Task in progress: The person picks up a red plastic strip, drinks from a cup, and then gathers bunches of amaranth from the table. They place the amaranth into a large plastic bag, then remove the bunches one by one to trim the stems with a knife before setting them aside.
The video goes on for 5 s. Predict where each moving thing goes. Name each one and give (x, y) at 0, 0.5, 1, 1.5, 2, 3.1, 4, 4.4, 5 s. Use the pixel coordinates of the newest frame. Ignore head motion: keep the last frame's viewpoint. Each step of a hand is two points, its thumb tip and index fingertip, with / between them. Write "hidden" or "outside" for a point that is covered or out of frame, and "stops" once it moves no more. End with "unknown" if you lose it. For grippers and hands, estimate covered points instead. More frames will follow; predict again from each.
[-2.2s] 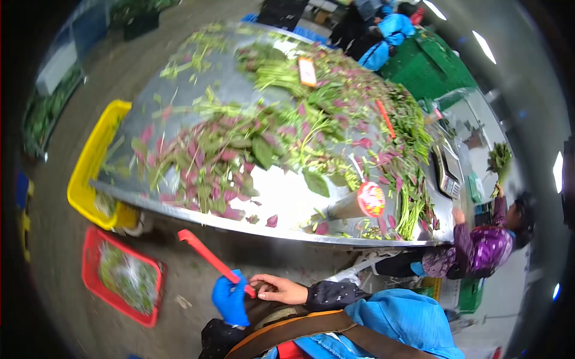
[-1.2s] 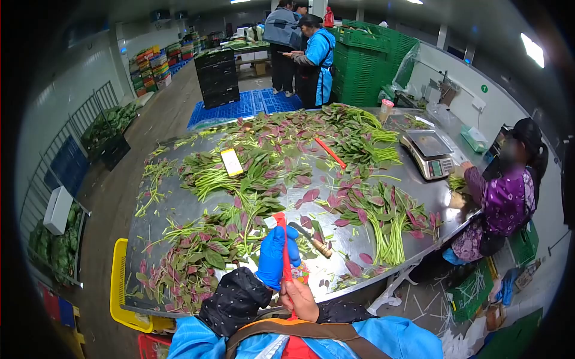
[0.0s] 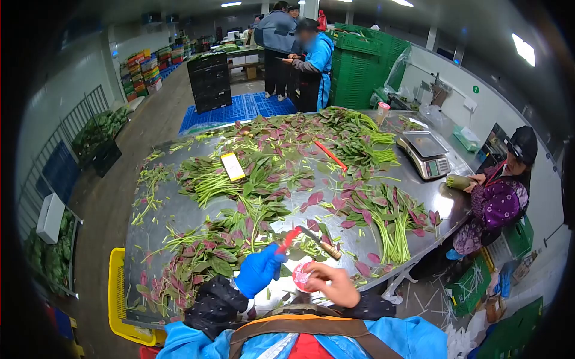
red drinking straw: (285, 245) (319, 296) (318, 299) (321, 298) (325, 307) (383, 245) (448, 254) (426, 271) (380, 244)
red plastic straw wrapper: (288, 241) (316, 298) (311, 303) (314, 302) (313, 315) (208, 252) (185, 272) stops
left hand: (283, 260)/(285, 260) (313, 305)/(316, 293) (304, 311)/(304, 301) (326, 305)/(331, 290) (314, 317)/(319, 306) (217, 261)/(220, 237) (305, 278)/(308, 273) (328, 282)/(324, 250) (293, 254)/(294, 243)
right hand: (308, 283)/(306, 272) (332, 299)/(327, 291) (337, 300)/(337, 290) (330, 302)/(324, 291) (337, 311)/(326, 298) (426, 247)/(421, 242) (442, 256)/(432, 264) (445, 289)/(438, 301) (366, 241)/(356, 249)

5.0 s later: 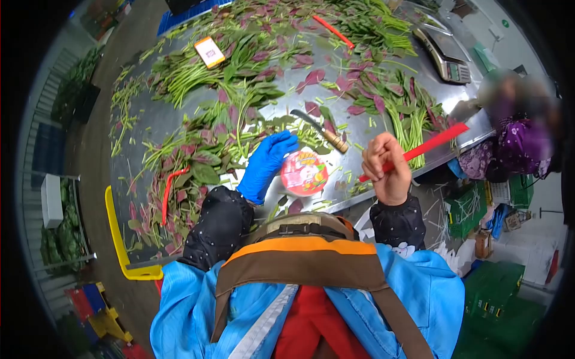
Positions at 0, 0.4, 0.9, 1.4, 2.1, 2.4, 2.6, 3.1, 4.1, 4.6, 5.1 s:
drink cup with red printed lid: (304, 174) (308, 175) (307, 184) (309, 177) (306, 178) (304, 178) (304, 176) (250, 232) (252, 261) (253, 246) (244, 238)
red drinking straw: (416, 153) (366, 139) (324, 122) (378, 142) (327, 164) (314, 177) (317, 169) (281, 299) (278, 318) (280, 307) (274, 305)
left hand: (288, 152)/(288, 136) (313, 203)/(304, 145) (304, 169)/(297, 170) (315, 201)/(300, 148) (323, 195)/(316, 159) (320, 195)/(312, 159) (317, 195)/(307, 154) (264, 291)/(273, 193) (279, 307)/(286, 212) (280, 287)/(282, 194) (272, 278)/(271, 175)
right hand: (396, 143)/(380, 152) (344, 125)/(325, 143) (347, 121)/(354, 102) (347, 145)/(347, 146) (309, 181)/(312, 168) (312, 180)/(314, 173) (331, 184)/(339, 162) (358, 182)/(359, 180) (361, 188)/(362, 187) stops

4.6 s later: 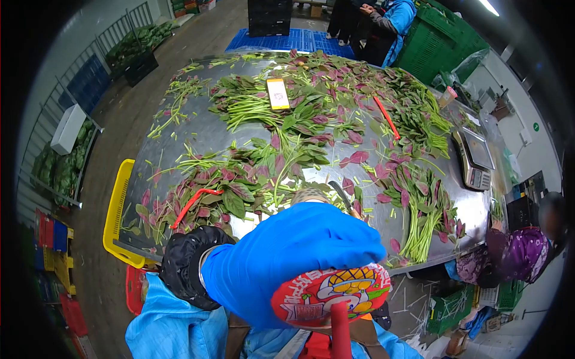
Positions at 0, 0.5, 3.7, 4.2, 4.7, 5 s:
drink cup with red printed lid: (329, 290) (325, 283) (332, 278) (337, 269) (341, 264) (345, 265)
red drinking straw: (341, 332) (338, 330) (344, 333) (351, 327) (361, 312) (363, 304)
left hand: (337, 321)/(370, 263) (329, 314)/(374, 253) (339, 300)/(379, 242) (341, 298)/(371, 229) (339, 305)/(364, 226) (342, 306)/(365, 228)

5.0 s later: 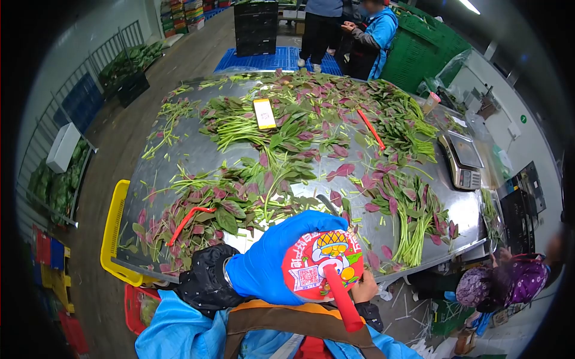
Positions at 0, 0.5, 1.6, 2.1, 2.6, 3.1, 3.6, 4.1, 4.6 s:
drink cup with red printed lid: (323, 264) (322, 263) (320, 262) (314, 263) (313, 270) (313, 276) (311, 276) stops
red drinking straw: (342, 299) (342, 299) (339, 299) (333, 312) (330, 319) (327, 325) (326, 324) (324, 323) (322, 321)
left hand: (323, 302)/(338, 230) (323, 300)/(339, 230) (320, 294)/(336, 226) (320, 299)/(331, 228) (319, 301)/(332, 234) (320, 303)/(334, 242) (319, 303)/(332, 242) unknown

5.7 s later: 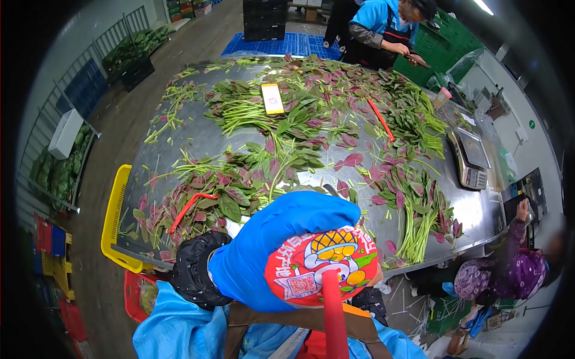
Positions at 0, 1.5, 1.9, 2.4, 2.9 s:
drink cup with red printed lid: (321, 263) (318, 271) (314, 278) (313, 283) (311, 302)
red drinking straw: (334, 316) (330, 322) (327, 330) (328, 334) (322, 343)
left hand: (327, 291)/(348, 225) (324, 294)/(344, 235) (325, 302)/(343, 248) (325, 303)/(347, 258) (326, 317)/(339, 281)

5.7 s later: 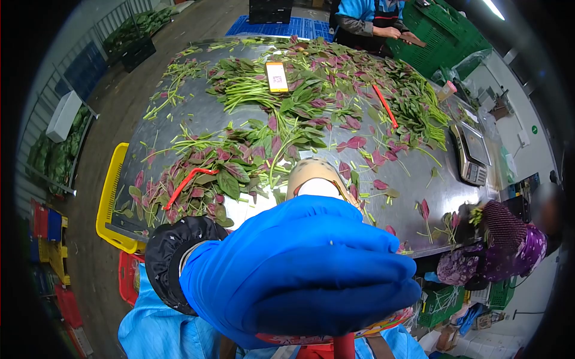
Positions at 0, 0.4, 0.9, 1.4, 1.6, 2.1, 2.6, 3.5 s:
drink cup with red printed lid: (328, 269) (328, 273) (349, 273) (356, 249) (357, 246) (378, 264) (381, 280) (386, 294)
red drinking straw: (344, 346) (344, 349) (359, 317) (356, 274) (356, 268) (382, 305) (386, 317) (392, 326)
left hand: (335, 322)/(385, 282) (335, 324)/(380, 282) (355, 317)/(388, 232) (350, 295)/(376, 205) (351, 293)/(372, 203) (372, 306)/(406, 223) (383, 311)/(419, 245) (390, 314)/(415, 266)

